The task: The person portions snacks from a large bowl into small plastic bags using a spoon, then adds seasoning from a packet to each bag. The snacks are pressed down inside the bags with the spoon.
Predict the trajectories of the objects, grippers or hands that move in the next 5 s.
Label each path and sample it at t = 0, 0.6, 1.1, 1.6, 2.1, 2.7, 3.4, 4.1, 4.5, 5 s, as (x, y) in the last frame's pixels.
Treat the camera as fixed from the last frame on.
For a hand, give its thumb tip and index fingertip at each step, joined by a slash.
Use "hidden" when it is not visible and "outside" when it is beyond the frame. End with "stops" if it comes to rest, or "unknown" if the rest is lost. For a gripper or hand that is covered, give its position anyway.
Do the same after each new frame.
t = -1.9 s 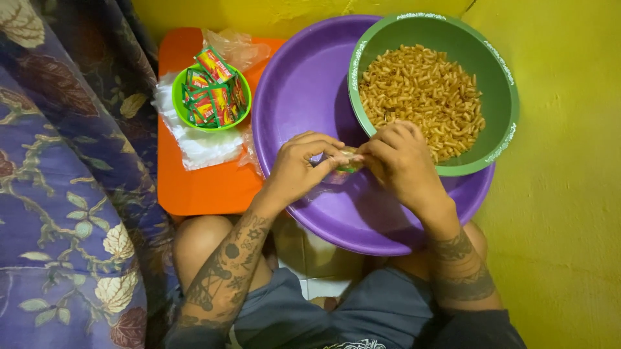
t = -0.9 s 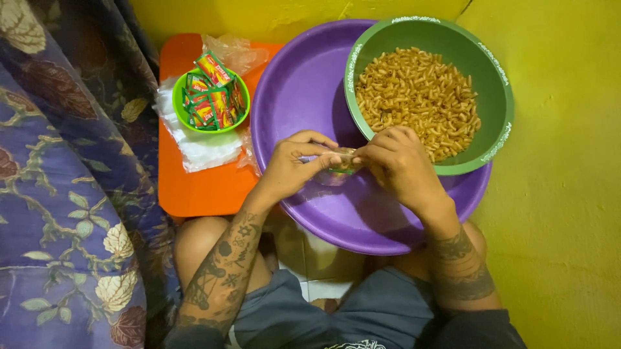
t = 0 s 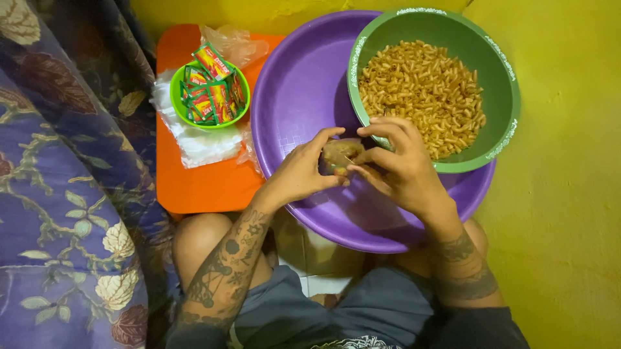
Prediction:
small clear plastic bag of snacks: (341, 158) (346, 166) (351, 161) (351, 150) (350, 142) (348, 140) (349, 156) (350, 160) (351, 157) (342, 149)
metal spoon: hidden hidden hidden hidden (481, 51) (491, 47) (459, 96) (447, 95) (409, 112) (401, 119)
left hand: (338, 184)/(344, 131) (342, 195)/(350, 137) (340, 192)/(350, 146) (348, 178)/(354, 134) (353, 169)/(347, 126) (350, 168)/(345, 128) (354, 183)/(350, 140) (353, 188)/(351, 144) (351, 186)/(344, 139) (345, 173)/(336, 135)
right hand: (353, 163)/(359, 162) (363, 146)/(364, 143) (422, 150)/(397, 133) (411, 126)/(407, 120) (474, 46)/(464, 46) (501, 40)/(490, 37) (472, 86)/(460, 88) (463, 80)/(450, 81) (412, 102)/(398, 101) (410, 109)/(409, 97)

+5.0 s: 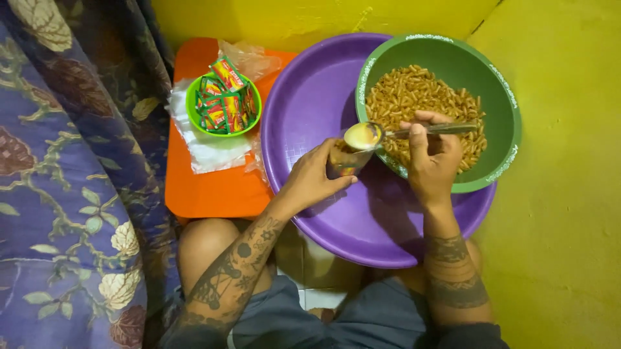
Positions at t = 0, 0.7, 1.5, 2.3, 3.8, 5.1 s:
metal spoon: (409, 133) (397, 134) (397, 134) (493, 117) (431, 128) (384, 156)
left hand: (352, 182)/(344, 145) (352, 184)/(347, 143) (355, 181)/(339, 163) (356, 183)/(348, 146) (363, 190)/(354, 148) (356, 177)/(344, 137)
right hand: (419, 124)/(418, 112) (401, 126)/(406, 114) (403, 125)/(409, 112) (504, 114)/(497, 108) (449, 117)/(436, 114) (380, 156)/(374, 151)

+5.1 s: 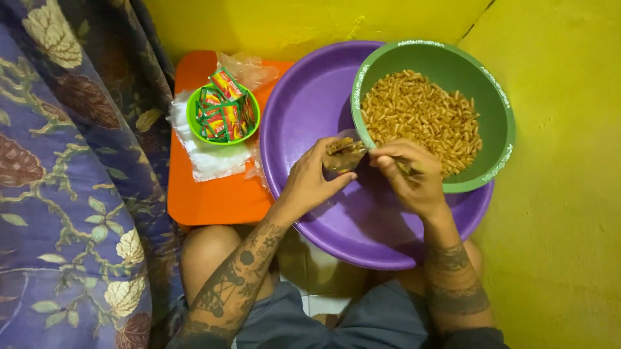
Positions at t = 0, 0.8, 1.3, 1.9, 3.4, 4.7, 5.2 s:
metal spoon: (380, 157) (398, 144) (405, 146) (395, 147) (397, 151) (387, 155) (385, 155)
right hand: (377, 157)/(371, 152) (414, 140)/(402, 144) (422, 144)/(409, 142) (398, 144)/(389, 148) (400, 145)/(390, 150) (380, 154)/(373, 159) (377, 151)/(371, 155)

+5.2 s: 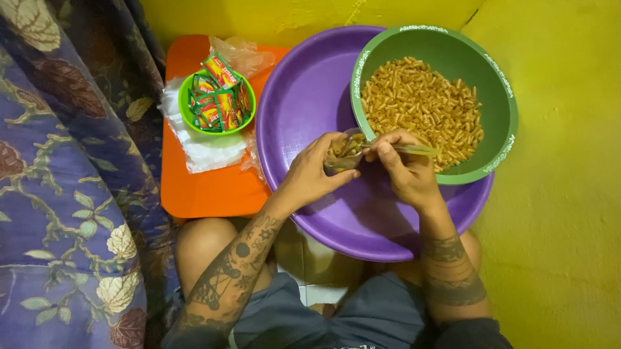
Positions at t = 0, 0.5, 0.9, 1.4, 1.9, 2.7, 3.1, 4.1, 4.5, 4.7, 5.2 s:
metal spoon: (386, 148) (398, 147) (462, 115) (441, 124) (451, 125) (409, 134) (413, 134) (389, 151) (386, 154) (390, 152) (400, 153)
right hand: (379, 144)/(372, 149) (396, 138)/(383, 140) (473, 107)/(458, 103) (444, 121)/(430, 123) (461, 115)/(443, 122) (421, 123)/(402, 128) (432, 131)/(409, 129) (382, 147)/(371, 148) (377, 151)/(368, 153) (381, 151)/(370, 151) (394, 149)/(381, 151)

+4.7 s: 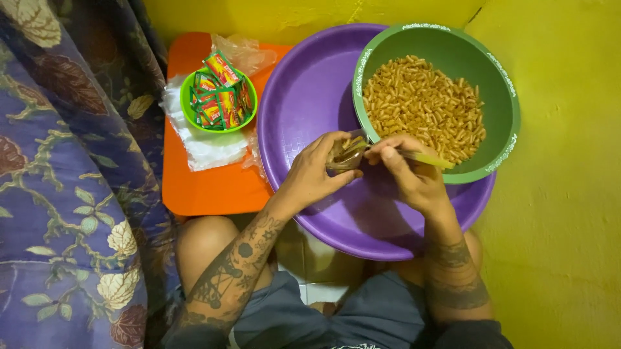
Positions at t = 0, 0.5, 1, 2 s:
metal spoon: (392, 151) (402, 152) (402, 151) (381, 157)
right hand: (383, 150)/(372, 150) (396, 147)/(383, 150) (395, 145)/(381, 149) (364, 158)/(356, 159)

